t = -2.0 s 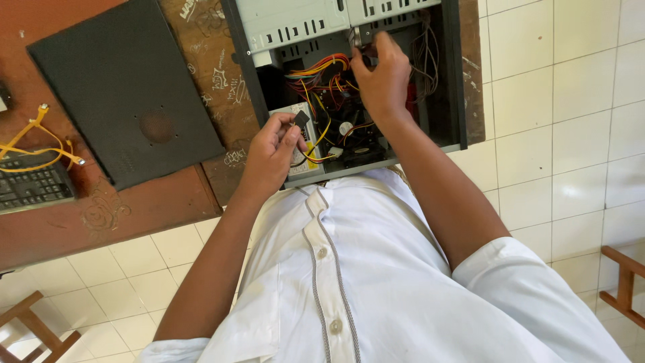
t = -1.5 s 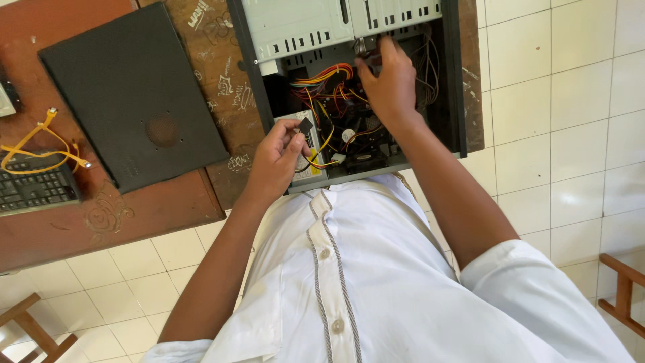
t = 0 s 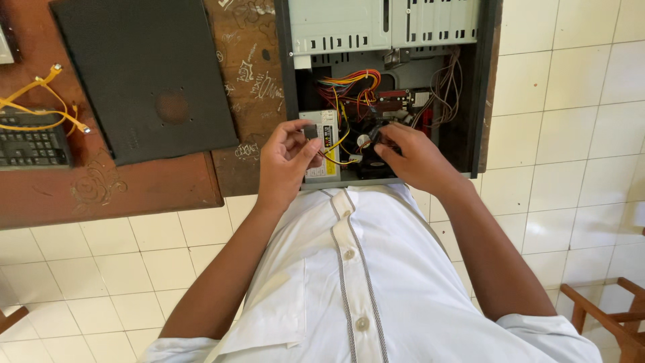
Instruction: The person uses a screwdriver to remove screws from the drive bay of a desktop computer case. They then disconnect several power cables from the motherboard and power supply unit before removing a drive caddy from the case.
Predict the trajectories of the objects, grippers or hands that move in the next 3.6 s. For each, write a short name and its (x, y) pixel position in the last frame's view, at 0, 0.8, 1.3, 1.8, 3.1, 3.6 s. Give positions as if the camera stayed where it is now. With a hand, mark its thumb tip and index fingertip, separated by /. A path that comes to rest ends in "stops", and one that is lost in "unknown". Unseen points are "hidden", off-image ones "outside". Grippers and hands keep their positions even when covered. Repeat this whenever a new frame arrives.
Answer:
green-handled screwdriver: hidden hidden hidden (605, 44) outside outside
black power connector with yellow wires: (310, 131) (321, 138) (314, 147) stops
right hand: (375, 150)/(374, 139) (415, 110)/(411, 104) (471, 110)/(467, 100) (595, 67)/(617, 62) outside outside

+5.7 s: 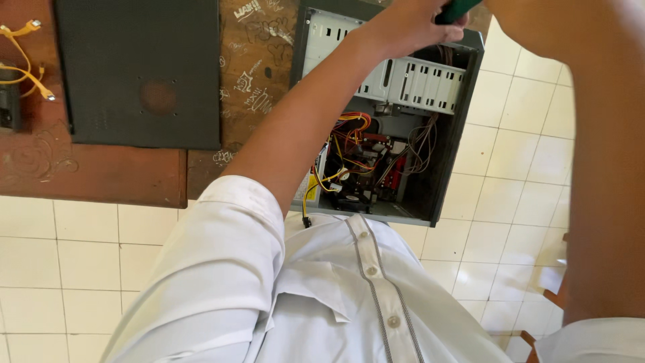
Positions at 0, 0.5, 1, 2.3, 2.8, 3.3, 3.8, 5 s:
green-handled screwdriver: (450, 12) (459, 12) (462, 4) (382, 71) (468, 87) (457, 67) (456, 66) (449, 49)
left hand: (462, 34)/(461, 27) (460, 39)/(463, 30) (461, 30)/(466, 11) (386, 86)/(381, 66) (390, 142)/(395, 125) (385, 124)/(409, 97) (385, 124)/(408, 97) (457, 67)/(465, 57)

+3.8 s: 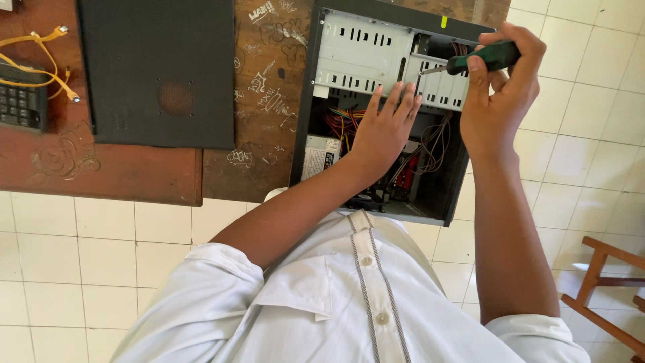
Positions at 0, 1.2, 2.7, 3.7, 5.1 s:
green-handled screwdriver: (470, 63) (462, 47) (459, 32) (289, 62) (282, 109)
hard disk drive: (397, 105) (397, 105) (397, 105) (397, 105) (401, 129)
left hand: (396, 123)/(420, 96) (470, 64)/(479, 55) (467, 56)/(471, 51) (316, 70)/(316, 69) (301, 112)/(303, 105)

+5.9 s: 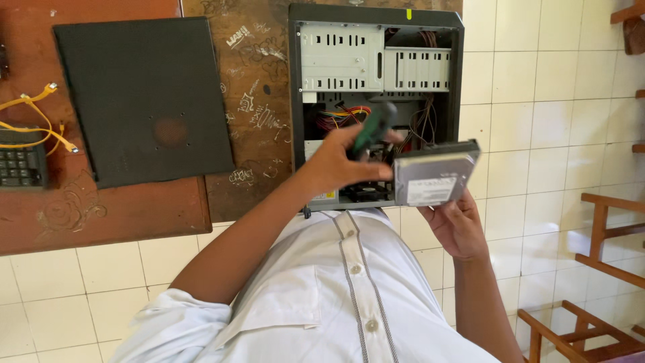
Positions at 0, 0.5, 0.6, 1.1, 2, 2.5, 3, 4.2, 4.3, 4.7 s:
green-handled screwdriver: (365, 139) (376, 188) (372, 192) (345, 142) (317, 149) stops
hard disk drive: (434, 175) (444, 163) (432, 161) (429, 146) (394, 122) (395, 121) (407, 125) (403, 117) (404, 117) (403, 112)
left hand: (390, 163)/(392, 135) (405, 189)/(412, 173) (399, 187)/(408, 169) (376, 146)/(386, 135) (334, 147)/(347, 140) (338, 150)/(350, 141) stops
right hand: (447, 199)/(441, 175) (460, 158)/(446, 122) (486, 152)/(432, 121) (431, 168)/(444, 136) (393, 142)/(406, 109) (395, 139)/(408, 107) (406, 144)/(421, 115) (396, 145)/(414, 116) (401, 143)/(419, 116) (398, 136)/(416, 106)

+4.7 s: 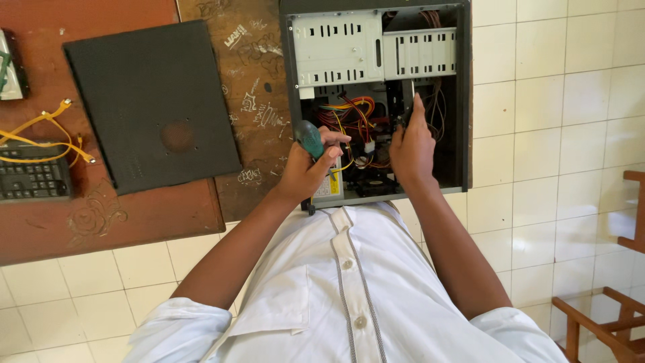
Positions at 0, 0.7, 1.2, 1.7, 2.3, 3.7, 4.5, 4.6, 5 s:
hard disk drive: (403, 101) (404, 92) (401, 89) (401, 87) (401, 87) (394, 113) (395, 110) (394, 108) (391, 105)
right hand: (401, 127)/(417, 94) (396, 102)/(418, 80) (395, 101)/(405, 81) (388, 97)/(399, 74) (389, 91)/(401, 75) (398, 137)/(405, 118) (393, 135)/(405, 120) (388, 134)/(403, 120) (388, 128)/(401, 108)

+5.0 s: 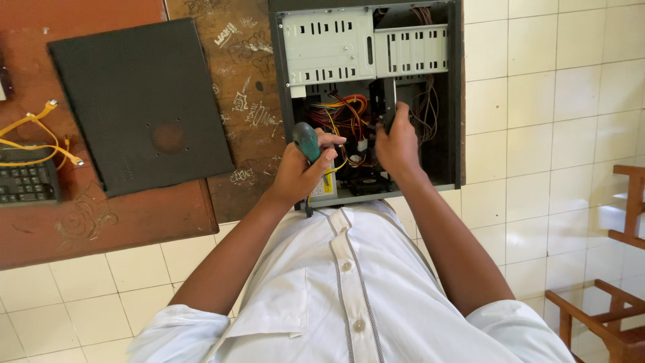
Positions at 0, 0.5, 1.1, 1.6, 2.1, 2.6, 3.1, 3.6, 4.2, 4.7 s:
green-handled screwdriver: (312, 151) (312, 152) (312, 152) (311, 154) (313, 150) (392, 148) (393, 132) (383, 120) (381, 116) (373, 118)
hard disk drive: (384, 103) (382, 102) (381, 102) (385, 105) (385, 114) (409, 174) (418, 118) (405, 115) (402, 114) (396, 109)
left hand: (329, 149)/(341, 137) (330, 151)/(341, 141) (330, 149)/(343, 139) (329, 149)/(342, 140) (331, 145)/(344, 135) (413, 160)/(401, 169) (422, 116)/(401, 112) (410, 111)/(393, 102) (401, 106)/(383, 96) (392, 107)/(377, 97)
right hand: (381, 126)/(394, 106) (380, 123)/(396, 102) (380, 125)/(397, 103) (384, 131)/(398, 111) (391, 145)/(397, 133) (438, 158)/(409, 154) (400, 145)/(415, 113) (398, 145)/(408, 109) (392, 137)/(405, 98) (376, 124)/(392, 85)

